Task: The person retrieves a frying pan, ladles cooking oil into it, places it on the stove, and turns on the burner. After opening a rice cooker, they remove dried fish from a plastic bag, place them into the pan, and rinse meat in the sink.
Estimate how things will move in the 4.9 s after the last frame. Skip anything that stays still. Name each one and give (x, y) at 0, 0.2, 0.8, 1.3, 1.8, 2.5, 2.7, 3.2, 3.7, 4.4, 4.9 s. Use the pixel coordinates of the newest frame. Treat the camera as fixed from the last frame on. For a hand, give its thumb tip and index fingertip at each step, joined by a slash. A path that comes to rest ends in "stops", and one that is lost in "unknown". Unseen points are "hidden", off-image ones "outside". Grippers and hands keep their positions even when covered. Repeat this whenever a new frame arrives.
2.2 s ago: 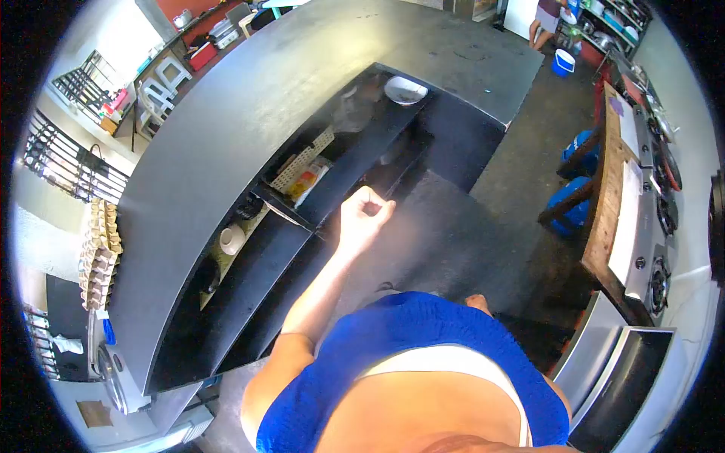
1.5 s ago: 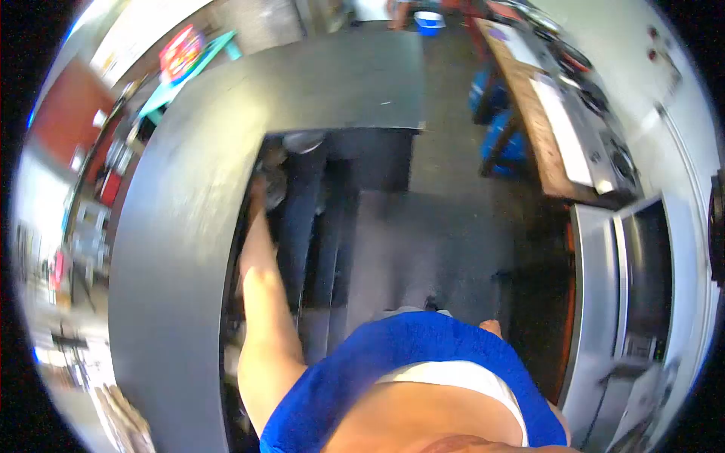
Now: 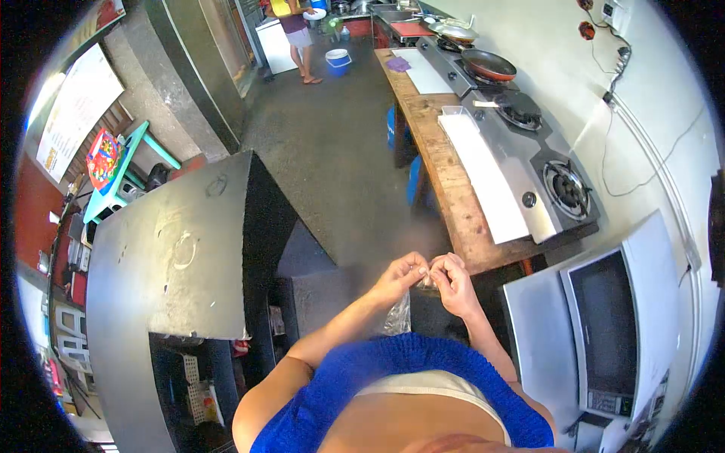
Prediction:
clear plastic bag of dried fish: (412, 292) (433, 240) (390, 80) (373, 50) (381, 35) (397, 22) (403, 22) (413, 24) stops
left hand: (425, 266)/(426, 271) (445, 228)/(444, 235) (397, 93)/(391, 92) (372, 59)/(369, 60) (384, 45)/(388, 47) (405, 41)/(412, 41) (409, 39)/(415, 42) (417, 40)/(424, 44) (419, 40)/(427, 46) stops
right hand: (433, 270)/(436, 273) (447, 231)/(449, 234) (409, 97)/(412, 95) (390, 63)/(390, 62) (390, 46)/(392, 44) (415, 36)/(416, 37) (421, 35)/(422, 36) (430, 39)/(431, 40) (433, 48)/(435, 48) (434, 50)/(436, 50) (430, 41)/(431, 41)

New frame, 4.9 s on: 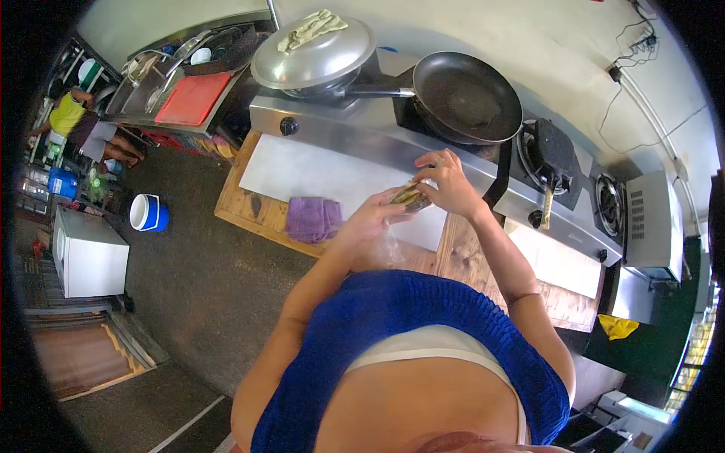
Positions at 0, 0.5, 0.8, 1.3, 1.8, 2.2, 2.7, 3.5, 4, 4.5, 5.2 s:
clear plastic bag of dried fish: (408, 202) (404, 198) (395, 200) (405, 182) (410, 186) (414, 187) (406, 194) (403, 197) (402, 187) (402, 192) (400, 198)
left hand: (405, 203)/(411, 187) (398, 203)/(402, 189) (389, 205)/(392, 190) (393, 187)/(401, 173) (392, 174)/(411, 171) (398, 173)/(418, 170) (389, 182)/(407, 177) (382, 187)/(400, 181) (384, 177)/(401, 172) (384, 175)/(401, 172) (381, 183)/(398, 181)
right hand: (424, 182)/(420, 177) (489, 91)/(489, 90) (480, 85)/(481, 83) (442, 115)/(436, 105) (424, 166)/(421, 159) (431, 171)/(432, 163) (475, 83)/(478, 82) (470, 86)/(479, 86) (429, 158)/(423, 149) (422, 176)/(414, 172) (477, 93)/(475, 88)

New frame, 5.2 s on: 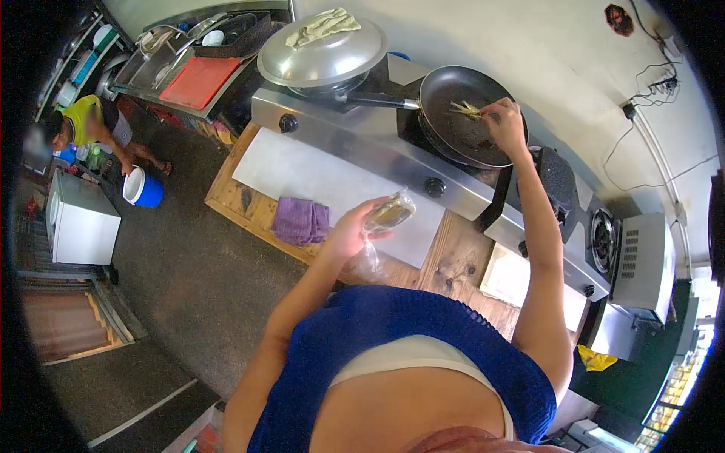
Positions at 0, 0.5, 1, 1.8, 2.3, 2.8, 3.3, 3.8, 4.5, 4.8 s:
clear plastic bag of dried fish: (389, 215) (384, 217) (390, 207) (402, 210) (394, 214) (393, 212) (395, 206) (403, 211) (394, 214) (396, 213)
small dried fish: hidden hidden hidden (409, 205) (466, 120) (461, 125) stops
small dried fish: hidden hidden hidden hidden hidden hidden hidden (418, 199) (466, 133) (464, 138)
left hand: (371, 198)/(389, 197) (365, 202)/(383, 200) (371, 191)/(389, 189) (384, 194)/(402, 195) (378, 199)/(394, 198) (374, 198)/(392, 197) (380, 191)/(395, 191) (387, 196)/(403, 196) (379, 199)/(395, 199) (380, 198)/(396, 198)
right hand: (484, 116)/(482, 110) (481, 118)/(479, 114) (436, 171)/(431, 164) (432, 199)/(426, 192) (477, 113)/(477, 109) (476, 128)/(474, 120) (425, 205)/(416, 196) (439, 194)/(434, 186) (482, 138)/(480, 132) (480, 141)/(479, 134)

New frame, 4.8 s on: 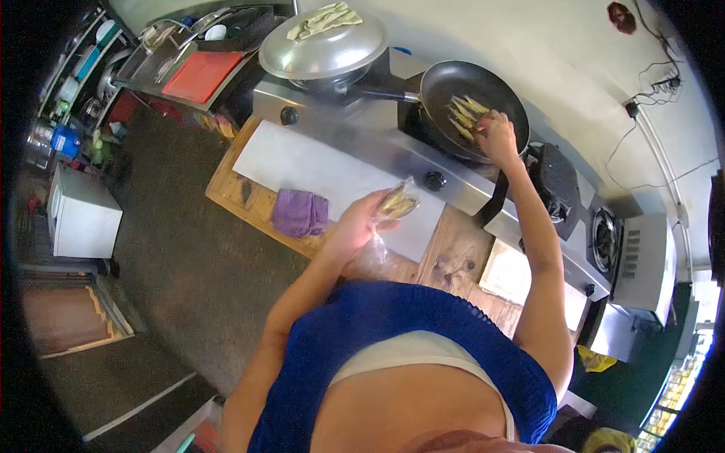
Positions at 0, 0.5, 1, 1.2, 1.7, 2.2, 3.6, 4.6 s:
clear plastic bag of dried fish: (394, 205) (398, 205) (400, 211) (400, 210) (399, 211) (395, 211) (401, 207) (408, 217)
small dried fish: hidden hidden hidden hidden (455, 147) (496, 134) (483, 137) (483, 137)
left hand: (378, 189)/(394, 190) (384, 187)/(399, 190) (390, 192)/(404, 197) (389, 191)/(403, 197) (386, 193)/(398, 198) (381, 196)/(392, 200) (387, 186)/(399, 187) (395, 189)/(408, 193)
right hand: (480, 134)/(479, 128) (417, 196)/(412, 186) (418, 181)/(416, 178) (416, 187)/(413, 182) (476, 145)/(476, 137) (504, 120)/(505, 118) (425, 199)/(416, 191) (434, 200)/(431, 194)

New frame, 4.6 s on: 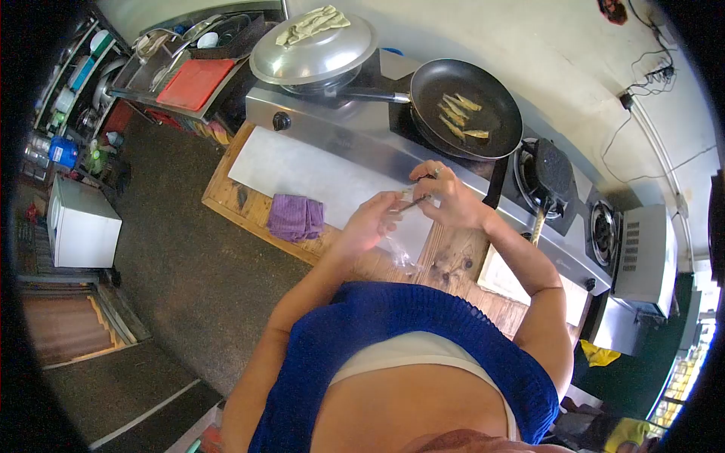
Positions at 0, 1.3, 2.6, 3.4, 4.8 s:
clear plastic bag of dried fish: (401, 217) (406, 205) (277, 237) (144, 255) (86, 160)
left hand: (387, 190)/(400, 193) (404, 214)/(403, 193) (265, 245)/(257, 218) (142, 263)/(139, 258) (85, 160)/(85, 159)
right hand: (425, 199)/(422, 194) (418, 191)/(416, 184) (300, 229)/(296, 220) (154, 269)/(157, 270) (87, 155)/(89, 154)

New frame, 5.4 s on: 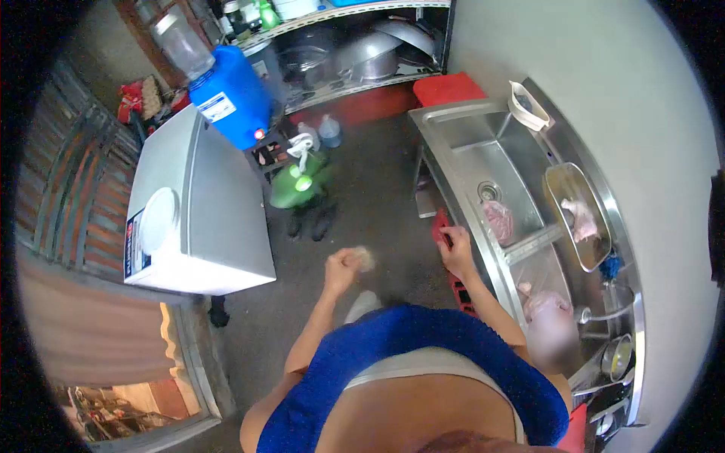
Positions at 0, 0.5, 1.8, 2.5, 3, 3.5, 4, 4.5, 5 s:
clear plastic bag of dried fish: (360, 259) (377, 113) hidden hidden hidden hidden hidden hidden hidden
red trash bin lid: (447, 89) (447, 89) (460, 73) (459, 88) stops
left hand: (359, 256)/(357, 252) (376, 109)/(377, 105) (446, 72)/(446, 72) (445, 72)/(446, 75) (519, 169)/(524, 169) (582, 287)/(586, 287) (607, 295)/(610, 285) (596, 298)/(594, 300) (570, 318)/(566, 320)
right hand: (441, 240)/(445, 227) (423, 130)/(439, 112) (428, 136)/(445, 121) (444, 130)/(462, 119) (470, 304)/(490, 304) (447, 392)/(461, 406) (544, 385)/(554, 387) (556, 327)/(554, 323) (551, 308)/(549, 308)

